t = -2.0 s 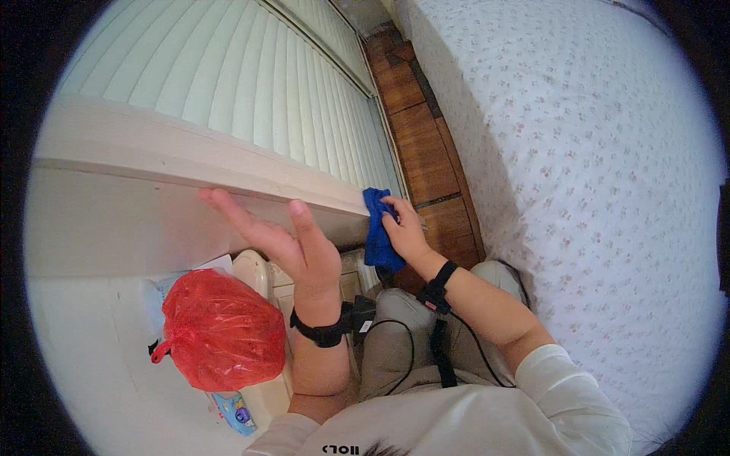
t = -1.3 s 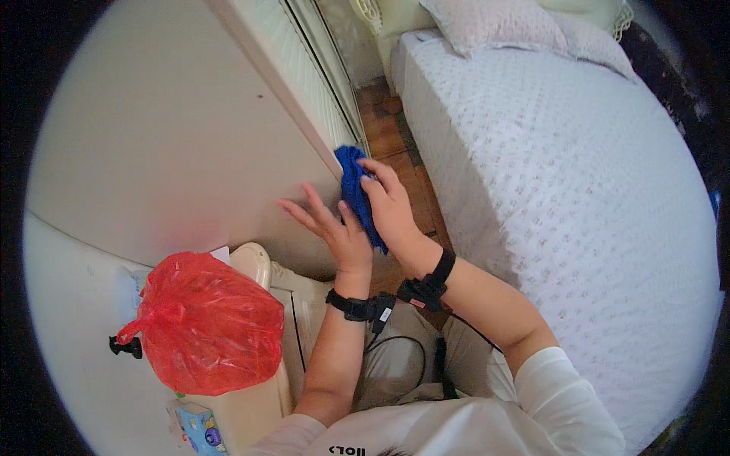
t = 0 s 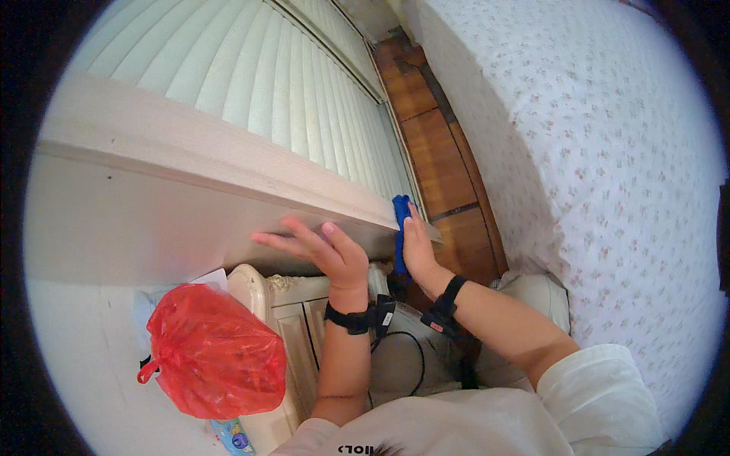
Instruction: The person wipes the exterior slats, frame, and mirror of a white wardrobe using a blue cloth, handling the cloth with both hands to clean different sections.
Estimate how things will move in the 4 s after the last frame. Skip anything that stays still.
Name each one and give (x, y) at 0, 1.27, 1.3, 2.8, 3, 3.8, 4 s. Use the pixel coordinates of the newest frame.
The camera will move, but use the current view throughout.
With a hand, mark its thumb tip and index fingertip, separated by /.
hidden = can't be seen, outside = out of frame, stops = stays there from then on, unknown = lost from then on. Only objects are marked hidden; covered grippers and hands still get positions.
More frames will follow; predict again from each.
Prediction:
blue cloth: (400, 228) (385, 207) (387, 209) (377, 206) (355, 204) (387, 194) (384, 196)
left hand: (328, 225)/(286, 215) (343, 224)/(291, 219) (344, 224)/(292, 219) (345, 223)/(291, 220) (359, 226)/(299, 219) (401, 262)/(375, 230) (403, 266)/(381, 234)
right hand: (406, 220)/(406, 204) (391, 226)/(391, 196) (392, 225)/(392, 197) (378, 214)/(383, 182) (369, 226)/(354, 182) (381, 213)/(383, 187) (384, 205)/(388, 192)

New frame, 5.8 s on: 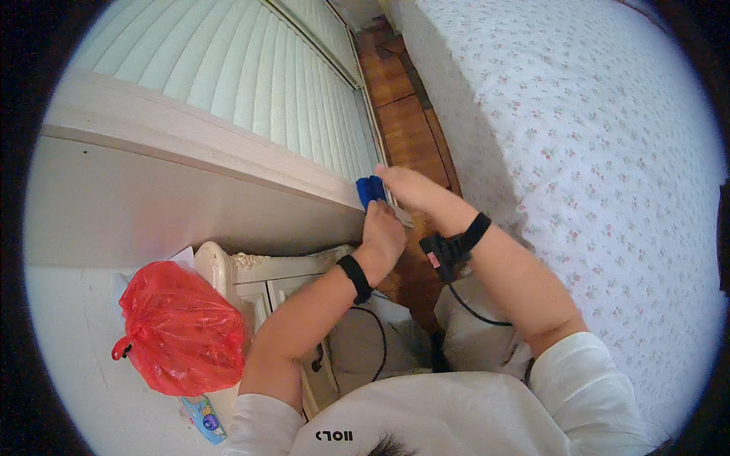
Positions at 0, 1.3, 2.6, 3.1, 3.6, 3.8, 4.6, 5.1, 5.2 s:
blue cloth: (371, 193) (382, 209) (384, 207) (395, 209) (387, 209) (377, 203) (392, 211) (381, 209) (377, 207)
left hand: (392, 220)/(392, 215) (403, 228)/(401, 213) (397, 228)/(392, 219) (406, 232)/(407, 221) (397, 232)/(396, 221) (387, 228)/(387, 218) (402, 230)/(402, 220) (395, 233)/(394, 221) (393, 232)/(390, 218)
right hand: (367, 168)/(370, 184) (425, 125)/(411, 133) (428, 131)/(414, 139) stops

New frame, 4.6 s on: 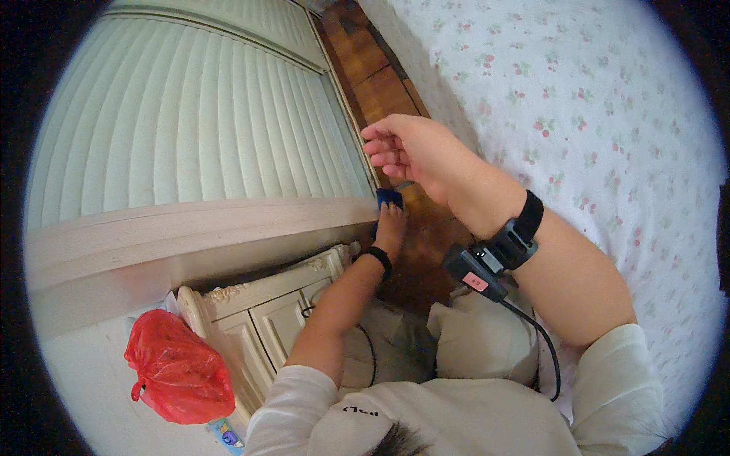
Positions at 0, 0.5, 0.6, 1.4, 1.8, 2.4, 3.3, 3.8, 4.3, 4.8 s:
blue cloth: (389, 201) (372, 203) (365, 203) (139, 199) hidden hidden hidden hidden hidden hidden
left hand: (402, 220)/(401, 209) (391, 228)/(389, 213) (385, 230)/(382, 213) (170, 264)/(169, 236) unknown
right hand: (377, 124)/(365, 138) (381, 125)/(372, 137) (382, 126)/(372, 138) (389, 130)/(383, 140) (402, 123)/(397, 130) (406, 128)/(399, 136) (403, 170)/(397, 177) (378, 43)/(353, 67) unknown

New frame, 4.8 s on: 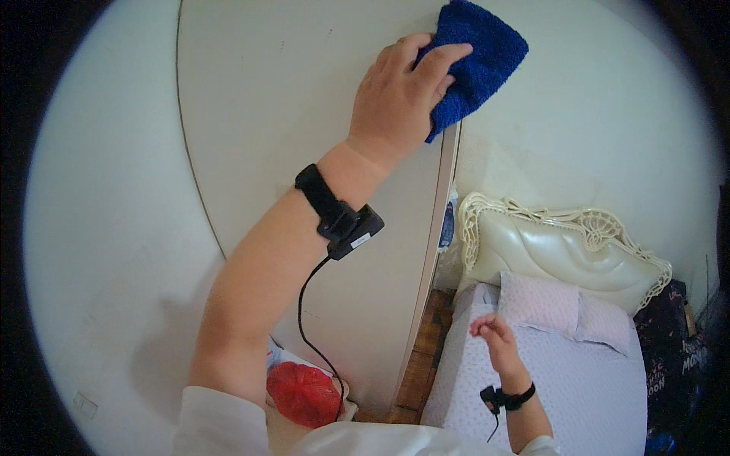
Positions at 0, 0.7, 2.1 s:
blue cloth: (473, 63) (348, 328) (260, 451)
left hand: (443, 78)/(462, 49) (328, 348)/(326, 307) outside
right hand: (481, 330)/(476, 327) (382, 337)/(382, 312) (279, 452)/(265, 442)

